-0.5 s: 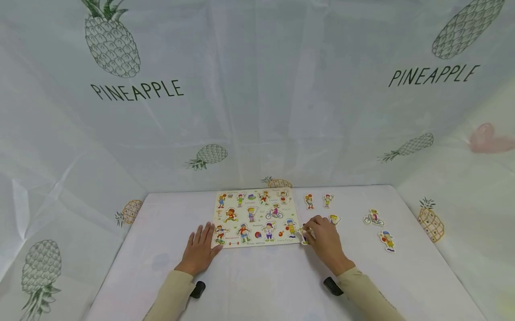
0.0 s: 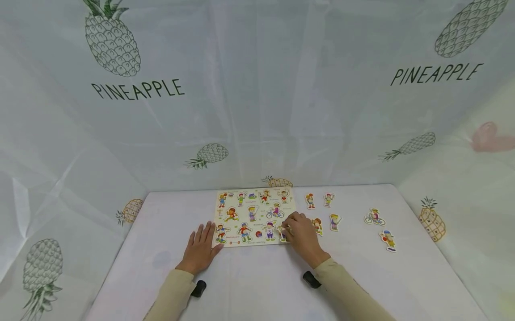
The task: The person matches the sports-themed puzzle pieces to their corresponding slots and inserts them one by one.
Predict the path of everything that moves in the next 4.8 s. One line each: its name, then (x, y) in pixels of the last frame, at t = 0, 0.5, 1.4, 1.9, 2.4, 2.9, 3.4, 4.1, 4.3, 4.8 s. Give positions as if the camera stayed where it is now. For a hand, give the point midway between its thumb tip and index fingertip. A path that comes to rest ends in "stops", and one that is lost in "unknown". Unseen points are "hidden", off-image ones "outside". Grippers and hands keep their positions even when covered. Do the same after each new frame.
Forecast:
puzzle piece of child in purple shorts: (284, 233) (271, 232) stops
basketball player puzzle piece: (389, 240) (389, 240) (389, 240) (389, 240) (389, 240) hidden hidden (388, 238) (388, 238) (376, 233)
right hand: (285, 233) (272, 232) (269, 233) (296, 228) (336, 230) (366, 234) (384, 239) (395, 241) (396, 242) (382, 237)

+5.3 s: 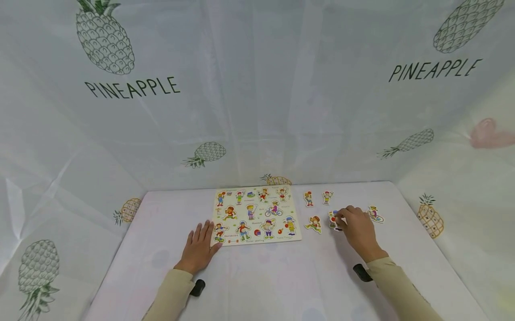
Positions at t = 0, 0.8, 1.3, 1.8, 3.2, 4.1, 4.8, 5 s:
basketball player puzzle piece: (337, 220) (302, 216) (290, 217) (289, 221) stops
right hand: (343, 222) (305, 216) (292, 216) (290, 222) (291, 226) (334, 222) stops

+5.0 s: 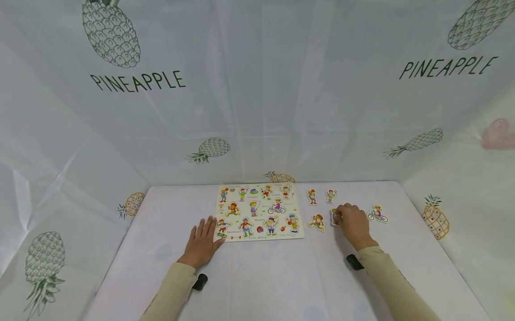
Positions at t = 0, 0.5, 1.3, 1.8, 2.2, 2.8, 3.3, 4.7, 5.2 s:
golfer puzzle piece: (335, 217) (324, 215) (289, 214) (267, 213) (258, 210) (254, 208) stops
right hand: (340, 220) (327, 218) (290, 217) (267, 214) (258, 210) (254, 210) (254, 210) (324, 225) (321, 225)

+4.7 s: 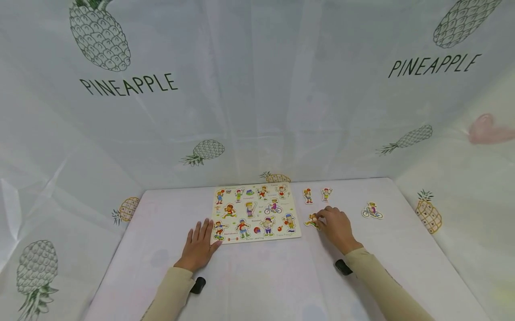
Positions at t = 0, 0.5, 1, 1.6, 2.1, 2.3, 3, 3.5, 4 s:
runner puzzle piece: (314, 221) (313, 221) (305, 217) (281, 214) (261, 213) (255, 213) (235, 211) (228, 212) (227, 211)
right hand: (320, 223) (317, 223) (309, 217) (281, 214) (259, 215) (253, 215) (234, 211) (228, 212) (227, 213)

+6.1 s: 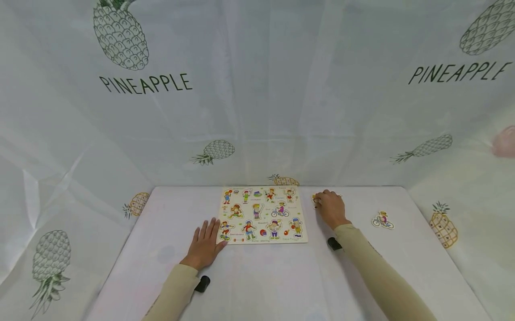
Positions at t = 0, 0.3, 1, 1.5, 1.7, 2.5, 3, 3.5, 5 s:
puzzle piece of orange-haired ball player: (316, 201) (316, 201) (316, 201) (314, 201) (312, 200) (290, 197) (272, 197) (257, 199) (227, 196)
right hand: (319, 204) (319, 203) (319, 202) (319, 202) (315, 200) (291, 199) (272, 200) (256, 201) (229, 198)

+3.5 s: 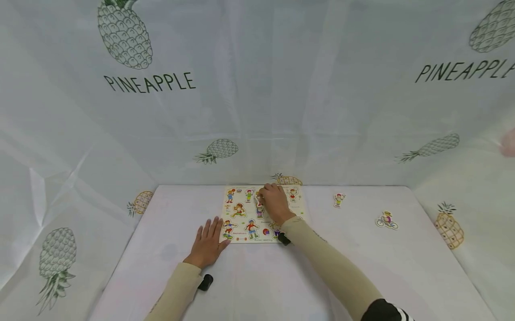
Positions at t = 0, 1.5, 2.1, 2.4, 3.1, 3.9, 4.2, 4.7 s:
puzzle piece of orange-haired ball player: (260, 198) (230, 195) stops
right hand: (259, 200) (232, 197) (230, 196) (230, 195) (235, 198) (296, 196) (320, 197) (342, 201)

